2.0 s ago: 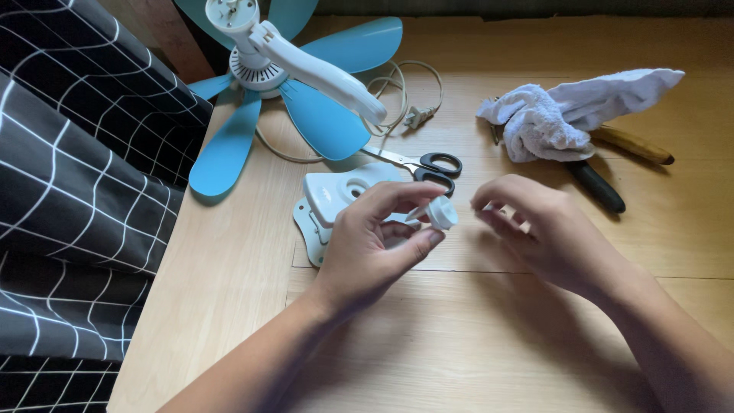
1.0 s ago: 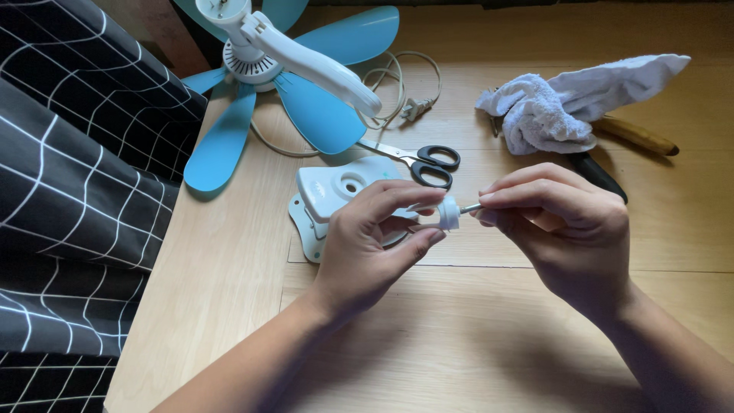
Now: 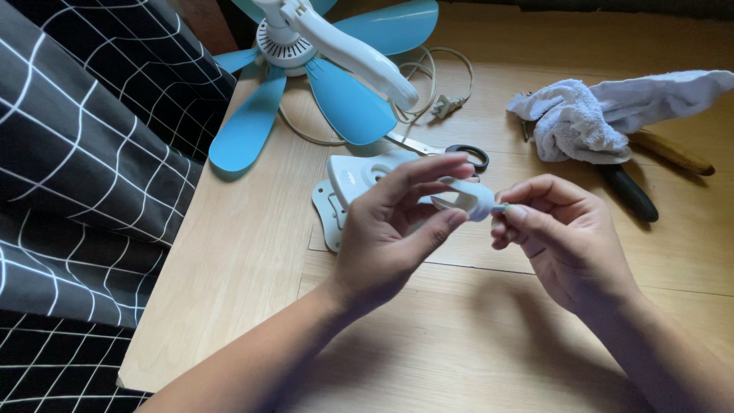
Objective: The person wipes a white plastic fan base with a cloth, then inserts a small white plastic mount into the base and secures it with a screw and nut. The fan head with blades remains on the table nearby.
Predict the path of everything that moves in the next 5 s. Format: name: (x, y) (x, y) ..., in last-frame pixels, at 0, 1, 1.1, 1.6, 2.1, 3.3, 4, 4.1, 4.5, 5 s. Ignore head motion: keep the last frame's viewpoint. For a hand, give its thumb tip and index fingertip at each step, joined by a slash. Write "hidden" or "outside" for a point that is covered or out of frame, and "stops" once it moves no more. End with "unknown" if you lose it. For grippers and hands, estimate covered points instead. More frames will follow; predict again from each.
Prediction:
small white plastic mount: (469, 201) (461, 222) (470, 226) (476, 237) (466, 223) (475, 233) (471, 222) (476, 228) (473, 215) (471, 214)
metal screw: (499, 209) (518, 212) (514, 217) (486, 239) (481, 233) hidden hidden hidden hidden hidden
left hand: (461, 220)/(462, 162) (483, 250)/(483, 197) (487, 252)/(485, 202) (486, 263)/(491, 217) (479, 246)/(486, 199) (472, 250)/(482, 211) (467, 244)/(479, 205) (468, 242)/(482, 207) (466, 227)/(479, 190) (463, 217)/(466, 163)
right hand: (519, 211)/(511, 198) (542, 214)/(543, 199) (536, 221)/(545, 210) (502, 242)/(499, 234) (500, 240)/(510, 226) (494, 228)/(494, 220) (526, 253)/(484, 230) (517, 257)/(484, 242) (536, 214)/(522, 193) (475, 231)/(480, 201)

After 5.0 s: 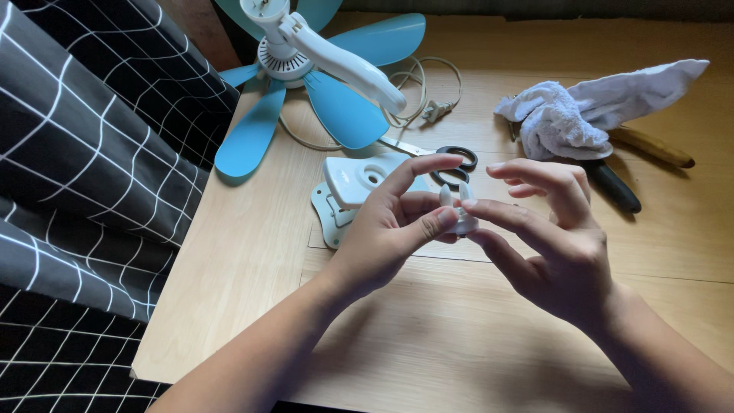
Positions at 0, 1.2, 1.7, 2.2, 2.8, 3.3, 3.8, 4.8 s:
small white plastic mount: (458, 213) (384, 167) (381, 174) (383, 173) (383, 172) (388, 173) (388, 165) (398, 182)
white plastic clip fan base: (360, 193) (369, 206) (370, 209) (376, 208) (371, 207) (376, 209) (387, 220) (415, 240)
left hand: (450, 216)/(453, 166) (352, 201)/(372, 131) (368, 202)/(379, 157) (352, 193)/(377, 158) (357, 187)/(366, 158) (348, 203)/(384, 171) (362, 189)/(378, 168) (388, 222)/(378, 205)
right hand: (463, 229)/(465, 200) (401, 180)/(385, 180) (401, 175)/(388, 156) (387, 165)/(391, 149) (399, 171)/(381, 157) (400, 171)/(383, 151) (425, 210)/(424, 156) (446, 201)/(433, 184)

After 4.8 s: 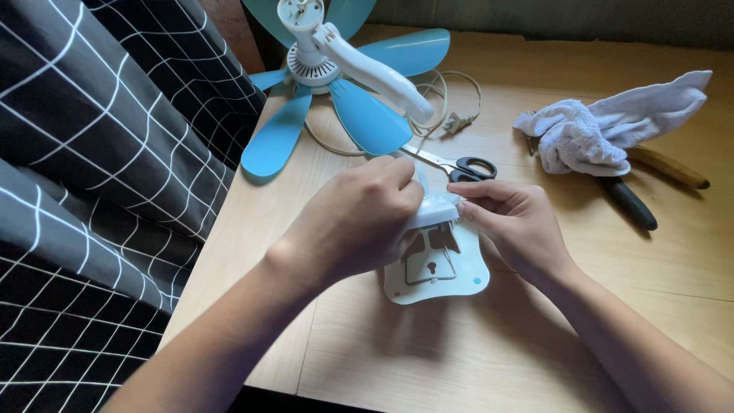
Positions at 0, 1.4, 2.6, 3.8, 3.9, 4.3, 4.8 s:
white plastic clip fan base: (435, 244) (416, 209) (418, 245) (410, 241) (409, 242) (407, 238) (403, 230)
small metal washer: hidden (531, 220) (419, 218) hidden hidden hidden hidden
left hand: (409, 225)/(400, 208) (385, 188)/(380, 177) (385, 205)/(386, 206) (401, 204)/(384, 221) (401, 203)/(385, 223) (400, 198)/(388, 223) (399, 186)/(387, 214)
right hand: (463, 209)/(451, 192) (530, 221)/(534, 212) (445, 222)/(430, 212) (461, 243)/(411, 227) (456, 237)/(410, 223) (440, 235)/(405, 220) (444, 225)/(407, 216)

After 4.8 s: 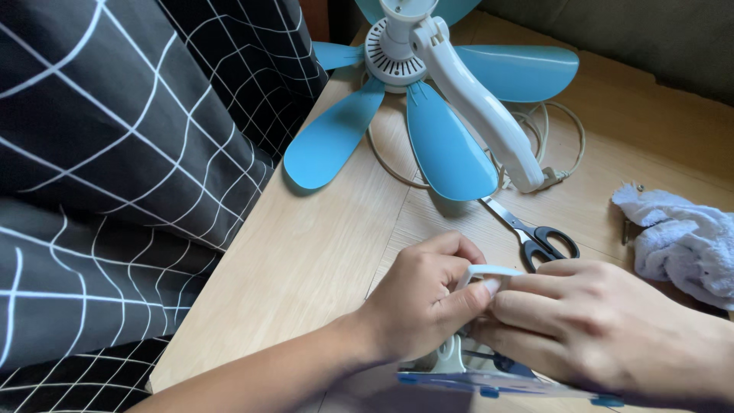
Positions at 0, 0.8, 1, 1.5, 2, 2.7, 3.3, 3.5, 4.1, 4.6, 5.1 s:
white plastic clip fan base: (476, 344) (488, 337) (483, 319) (482, 319) (478, 320) (463, 305) (462, 305) (464, 300) (465, 311) (479, 326) (475, 323)
small metal nut: (589, 326) (589, 326) (589, 326) (589, 326) (589, 326) (589, 326) (589, 326) (589, 326) (589, 326) (589, 326) (580, 294)
left hand: (487, 292)/(456, 305) (463, 289)/(456, 284) (463, 267)/(457, 271) (464, 270)/(458, 269) (462, 275)/(459, 271) (452, 256)/(446, 256) (452, 257)/(445, 257) (451, 256)/(443, 263) (451, 265)/(438, 271) (452, 272)/(454, 267) (457, 276)/(452, 272)
right hand: (531, 362)/(485, 328) (650, 295)/(645, 274) (643, 340)/(635, 318) (609, 328)/(611, 317) (535, 323)/(520, 308) (490, 298)/(465, 283) (494, 294)/(459, 279) (514, 306)/(467, 284) (549, 265)/(513, 233) (600, 346)/(591, 317) (598, 313)/(601, 293)

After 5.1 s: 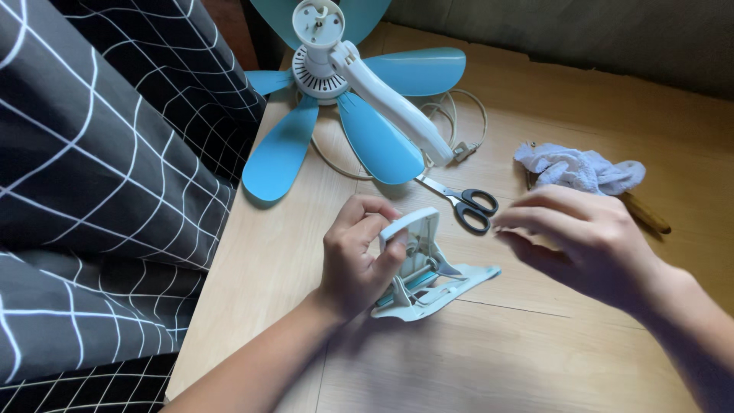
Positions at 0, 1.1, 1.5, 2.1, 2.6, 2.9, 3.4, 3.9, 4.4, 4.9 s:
small white plastic mount: hidden (394, 250) (385, 268) (371, 294) (360, 315) hidden hidden hidden hidden hidden
metal screw: hidden hidden (430, 300) (410, 277) (378, 282) (376, 290) (433, 289) (431, 289) hidden hidden
white plastic clip fan base: (422, 270) (444, 290) (430, 301) (425, 265) (391, 261) (386, 283) (441, 285) (437, 282) (442, 287) (443, 285)
small metal washer: hidden hidden (430, 300) (410, 278) (377, 283) (375, 291) (432, 291) hidden hidden hidden
small metal nut: (495, 228) (486, 242) (456, 221) (407, 193) (413, 283) (390, 298) (444, 281) hidden hidden hidden
left hand: (400, 237)/(398, 235) (430, 279)/(397, 264) (424, 342)/(417, 302) (392, 296)/(390, 278) (370, 317)/(367, 304) (371, 345)/(371, 322) (428, 376)/(422, 334) (418, 318)/(394, 276) (425, 317)/(401, 280) (436, 320)/(405, 276)
right hand: (506, 238)/(504, 222) (491, 248)/(487, 234) (469, 229)/(452, 224) (427, 188)/(405, 191) (422, 303)/(424, 283) (402, 317)/(402, 298) (464, 302)/(458, 275) (441, 298)/(442, 283) (462, 308)/(445, 292) (468, 311)/(444, 288)

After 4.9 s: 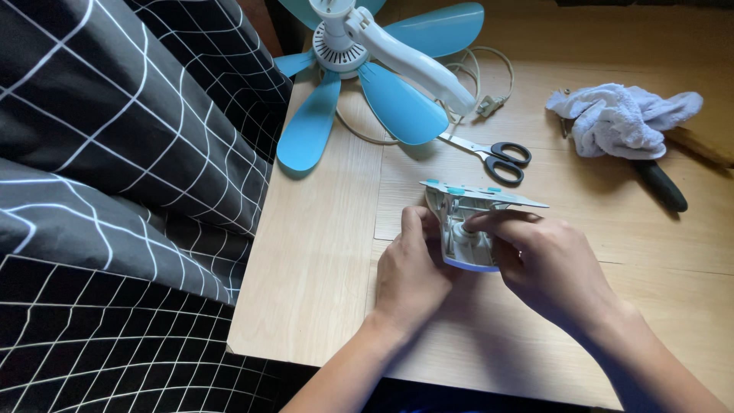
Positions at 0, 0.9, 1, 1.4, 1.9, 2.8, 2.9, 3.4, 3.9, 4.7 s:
left hand: (469, 257)/(433, 218) (459, 263)/(435, 204) (452, 259)/(442, 208) (447, 252)/(467, 213) (441, 251)/(459, 221) (435, 253)/(452, 219) (435, 252)/(453, 218) (438, 253)/(454, 213) (435, 252)/(458, 216) (442, 248)/(453, 214)
right hand: (500, 244)/(473, 224) (502, 242)/(476, 217) (501, 247)/(478, 216) (498, 256)/(481, 219) (493, 258)/(498, 224) (491, 259)/(492, 226) (491, 259)/(490, 225) (488, 262)/(480, 224) (490, 267)/(497, 219) (486, 275)/(491, 207)

